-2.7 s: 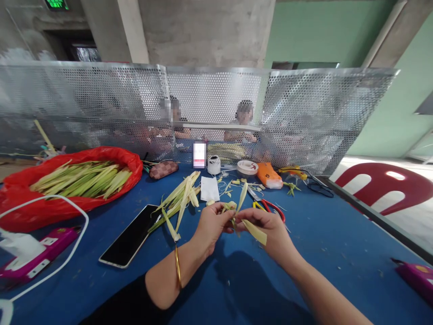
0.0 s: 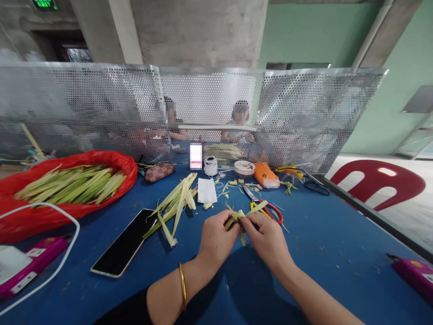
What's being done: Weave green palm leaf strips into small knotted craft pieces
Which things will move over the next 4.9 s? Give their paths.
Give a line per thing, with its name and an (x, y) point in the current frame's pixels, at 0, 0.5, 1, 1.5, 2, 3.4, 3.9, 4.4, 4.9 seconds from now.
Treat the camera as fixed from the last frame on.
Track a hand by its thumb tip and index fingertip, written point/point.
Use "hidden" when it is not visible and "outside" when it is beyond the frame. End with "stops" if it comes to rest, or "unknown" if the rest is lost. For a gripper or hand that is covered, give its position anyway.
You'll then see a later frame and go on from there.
woven palm leaf knot: (239, 218) (238, 219) (244, 230) (245, 229) (250, 239) (226, 209) (231, 213) (228, 209) (234, 216)
left hand: (237, 223)/(243, 221) (240, 226)/(244, 226) (248, 237)/(248, 239) (247, 237)/(251, 240) (251, 251)/(250, 253) (232, 204)/(229, 209) (241, 212)/(239, 212) (236, 207)/(235, 207) (241, 218)/(237, 217)
right hand: (242, 217)/(247, 234) (242, 218)/(237, 223) (245, 220)/(251, 228) (243, 216)/(250, 224) (247, 207)/(251, 218) (234, 222)/(237, 230) (224, 232)/(230, 242) (238, 223)/(244, 229) (242, 215)/(247, 230)

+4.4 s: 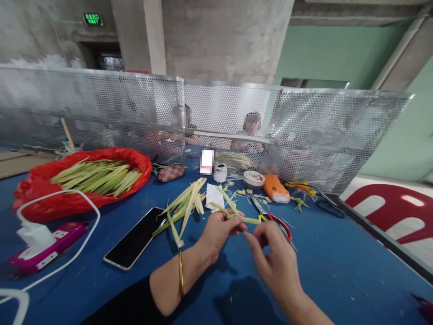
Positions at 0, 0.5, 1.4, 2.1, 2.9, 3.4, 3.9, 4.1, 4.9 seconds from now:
woven palm leaf knot: (238, 217) (244, 225) (238, 215) (248, 232) (254, 247) (256, 256) (260, 260) (248, 224) (243, 220)
left hand: (247, 216)/(245, 216) (251, 228)/(247, 226) (238, 221)/(241, 217) (255, 228)/(254, 236) (260, 238)/(265, 257) (262, 257)/(268, 269) (268, 258)/(267, 268) (259, 232)/(259, 227) (252, 221)/(251, 214)
right hand: (248, 233)/(253, 239) (252, 225)/(256, 241) (257, 224)/(260, 239) (253, 222)/(251, 231) (268, 213)/(268, 204) (250, 230)/(255, 237) (256, 223)/(253, 227) (285, 210)/(281, 212) (241, 237)/(248, 256)

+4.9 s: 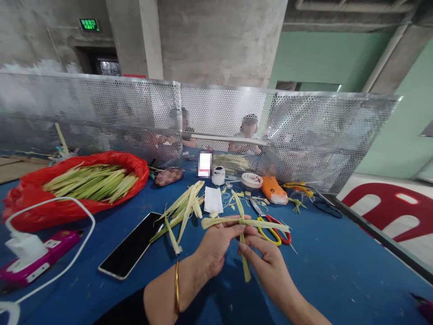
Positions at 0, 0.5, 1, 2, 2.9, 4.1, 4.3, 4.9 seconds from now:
woven palm leaf knot: (242, 223) (242, 223) (242, 226) (249, 236) (255, 246) (245, 226) (244, 225) (246, 230)
left hand: (250, 225)/(250, 217) (250, 230)/(250, 223) (244, 234)/(248, 228) (254, 234)/(258, 241) (260, 244)/(261, 249) (249, 222)/(251, 226) (246, 222)/(249, 223) (249, 224)/(253, 228)
right hand: (240, 241)/(248, 260) (261, 232)/(260, 234) (254, 232)/(254, 245) (253, 225)/(251, 236) (265, 218)/(266, 212) (263, 221)/(259, 221) (251, 229)/(247, 237) (252, 228)/(248, 232)

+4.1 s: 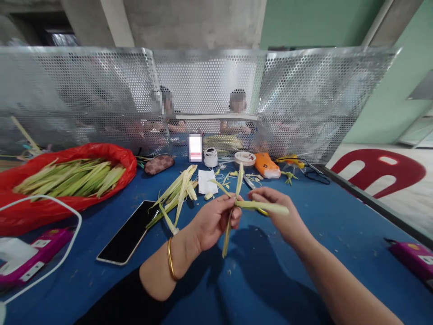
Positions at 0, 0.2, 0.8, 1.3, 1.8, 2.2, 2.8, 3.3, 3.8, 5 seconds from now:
woven palm leaf knot: (236, 202) (236, 202) (238, 206) (239, 207) (237, 208) (232, 201) (234, 200) (232, 203) (231, 202) (242, 214)
left hand: (239, 198)/(242, 202) (237, 199)/(240, 200) (240, 200)/(245, 203) (242, 209)/(242, 207) (242, 206)/(243, 208) (237, 202)/(237, 198) (238, 202)/(237, 195) (237, 207)/(236, 200) (234, 200)/(236, 196) (247, 209)/(247, 212)
right hand: (254, 195)/(251, 197) (242, 205)/(239, 212) (244, 203)/(241, 208) (244, 203)/(241, 210) (241, 204)/(237, 207) (241, 204)/(243, 221) (229, 213)/(239, 227) (228, 217)/(240, 231) (239, 202)/(241, 217) (248, 197)/(246, 203)

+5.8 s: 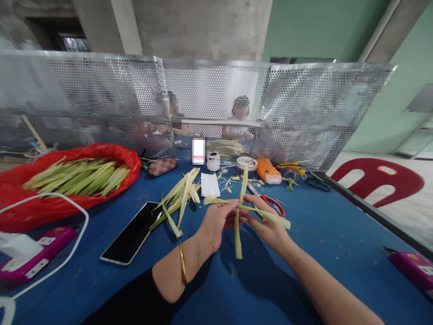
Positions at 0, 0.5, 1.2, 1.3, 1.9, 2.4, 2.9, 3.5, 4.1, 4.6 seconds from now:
woven palm leaf knot: (239, 206) (239, 209) (235, 203) (235, 204) (239, 203) (239, 206) (244, 205) (248, 222) (238, 218) (228, 207)
left hand: (239, 201)/(244, 203) (243, 208)/(243, 208) (240, 206)/(238, 200) (240, 205)/(238, 200) (240, 210)/(242, 201) (241, 207)/(240, 204) (247, 214)/(249, 204) (259, 231)/(258, 232) (247, 214)/(247, 224) (230, 196)/(237, 199)
right hand: (245, 213)/(240, 201) (250, 204)/(250, 211) (232, 219)/(236, 237) (234, 219)/(236, 237) (244, 209)/(239, 209) (245, 211)/(241, 216) (259, 197)/(255, 198) (246, 213)/(250, 221) (245, 221)/(242, 223) (240, 224)/(236, 227)

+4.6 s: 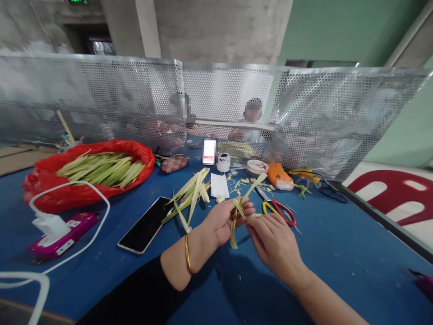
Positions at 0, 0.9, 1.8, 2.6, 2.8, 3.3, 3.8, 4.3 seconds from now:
woven palm leaf knot: (239, 208) (248, 212) (243, 208) (256, 219) (258, 220) (259, 213) (246, 202) (256, 210)
left hand: (240, 197)/(247, 200) (249, 204)/(256, 210) (248, 203)/(249, 212) (263, 221)/(261, 231) (263, 227)/(263, 230) (271, 221)/(266, 223) (258, 207)/(254, 213) (265, 217)/(261, 223)
right hand: (250, 226)/(246, 228) (260, 210)/(261, 217) (264, 219)/(250, 207) (265, 212)/(262, 218) (262, 211)/(265, 221) (264, 205)/(265, 210) (271, 220)/(257, 199) (271, 202)/(266, 206)

